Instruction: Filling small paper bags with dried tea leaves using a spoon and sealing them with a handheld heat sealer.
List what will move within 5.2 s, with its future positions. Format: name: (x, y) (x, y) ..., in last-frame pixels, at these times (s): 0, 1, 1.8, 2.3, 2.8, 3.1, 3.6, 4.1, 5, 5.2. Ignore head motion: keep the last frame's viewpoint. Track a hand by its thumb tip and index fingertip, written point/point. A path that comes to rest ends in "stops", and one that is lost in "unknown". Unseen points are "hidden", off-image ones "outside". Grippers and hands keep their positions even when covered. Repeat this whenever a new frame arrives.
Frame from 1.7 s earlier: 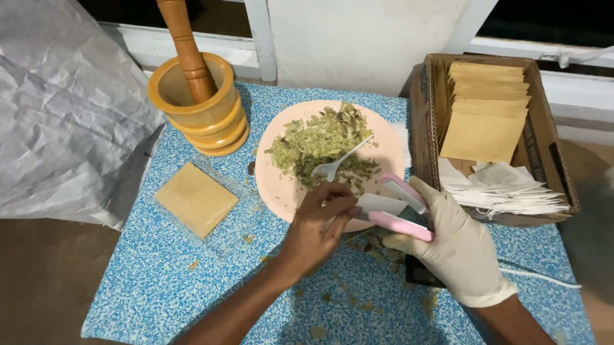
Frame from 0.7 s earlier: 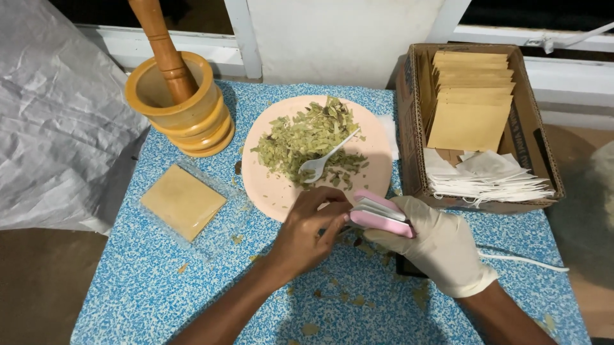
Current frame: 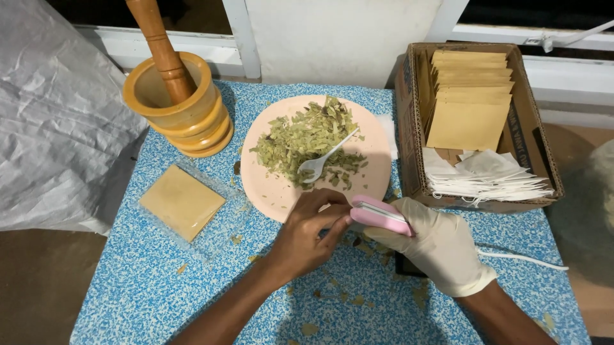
right hand: (368, 237)/(392, 223) (374, 235)/(373, 212) (377, 228)/(367, 219) (380, 226)/(371, 218) (380, 231)/(394, 204) (378, 233)/(410, 220) (381, 238)/(407, 208) (382, 237)/(409, 215) (383, 236)/(407, 210) (381, 238)/(406, 208)

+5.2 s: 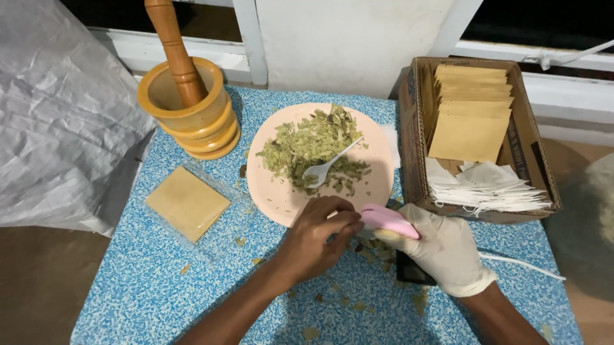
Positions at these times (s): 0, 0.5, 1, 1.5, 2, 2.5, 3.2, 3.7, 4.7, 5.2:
right hand: (383, 244)/(407, 215) (383, 241)/(407, 221) (380, 241)/(413, 231) (383, 235)/(384, 220) (386, 232)/(373, 226) (379, 238)/(392, 221) (380, 239)/(391, 220) (381, 234)/(376, 222) (380, 235)/(371, 222) (379, 235)/(377, 221)

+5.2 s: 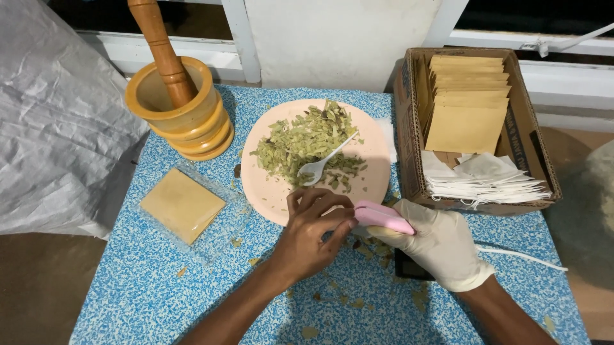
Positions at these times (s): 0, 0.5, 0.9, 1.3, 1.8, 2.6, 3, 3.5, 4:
right hand: (376, 232)/(373, 217) (373, 235)/(399, 220) (377, 230)/(371, 218) (375, 233)/(400, 223) (376, 237)/(403, 223) (375, 236)/(409, 227) (376, 238)/(408, 227) (377, 236)/(400, 220) (388, 226)/(365, 228)

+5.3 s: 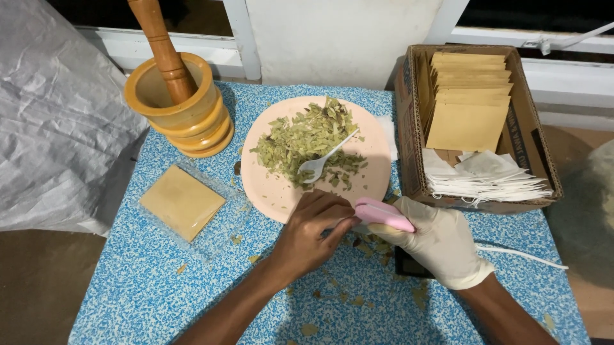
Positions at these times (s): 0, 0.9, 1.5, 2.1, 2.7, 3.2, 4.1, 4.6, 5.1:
left hand: (355, 222)/(356, 216) (355, 222)/(355, 215) (356, 223)/(357, 217) (359, 235)/(363, 225) (358, 234)/(362, 223) (359, 222)/(357, 218) (356, 221)/(351, 218) stops
right hand: (377, 233)/(379, 211) (376, 236)/(397, 217) (375, 236)/(401, 220) (382, 222)/(362, 220) (388, 219)/(364, 223) (374, 223)/(396, 221) (375, 227)/(389, 212) (374, 230)/(381, 211) (374, 233)/(407, 227)

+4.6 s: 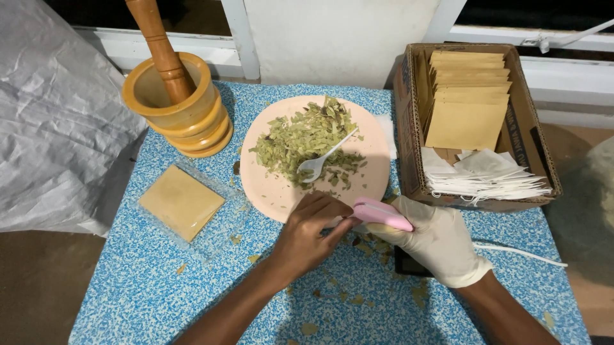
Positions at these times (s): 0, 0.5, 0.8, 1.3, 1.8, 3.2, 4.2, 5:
pink handheld heat sealer: (391, 217) (393, 217) (392, 216) (393, 216) (392, 217) (485, 255) (506, 273) (506, 273)
white tea bag: (358, 227) (359, 227) (360, 226) (359, 227) (360, 228) (360, 209) (357, 197) (353, 216)
left hand: (355, 220)/(351, 216) (354, 221)/(355, 216) (351, 222)/(353, 212) (353, 221)/(354, 211) (353, 221)/(353, 212) (350, 215)/(347, 202) (341, 206)/(338, 197) (357, 240)/(359, 231)
right hand: (374, 230)/(380, 210) (374, 233)/(406, 227) (373, 233)/(404, 226) (373, 234)/(405, 224) (375, 234)/(401, 226) (463, 267)/(494, 234) (344, 209)/(349, 200) (363, 234)/(361, 226)

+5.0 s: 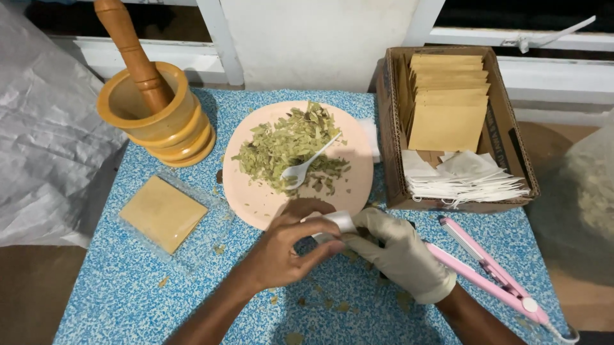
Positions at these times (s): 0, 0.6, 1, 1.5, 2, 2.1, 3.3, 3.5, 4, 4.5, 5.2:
white tea bag: (335, 224) (335, 225) (331, 219) (327, 216) (317, 209) (316, 209) (275, 169) (274, 169) (276, 173) (279, 174) (271, 177)
brown paper envelope: (164, 214) (164, 214) (164, 214) (164, 214) (164, 214) (164, 214) (164, 214) (161, 212) (168, 211) (168, 212) (206, 256)
left hand: (339, 249)/(341, 239) (333, 241)/(338, 237) (330, 236)/(336, 227) (326, 228)/(325, 225) (320, 220)/(319, 219) (318, 218)/(316, 217) (274, 177)/(278, 175) (275, 177)/(277, 176) (277, 180)/(279, 178) (282, 183)/(283, 181) (274, 182)/(272, 183)
right hand: (346, 241)/(344, 233) (341, 246)/(337, 232) (349, 237)/(345, 220) (407, 243)/(406, 226) (407, 243)/(406, 227) (407, 243)/(405, 228) (253, 235)/(254, 243) (252, 234)/(253, 240) (287, 221)/(285, 225) (246, 244)/(242, 247) (258, 267)/(247, 264)

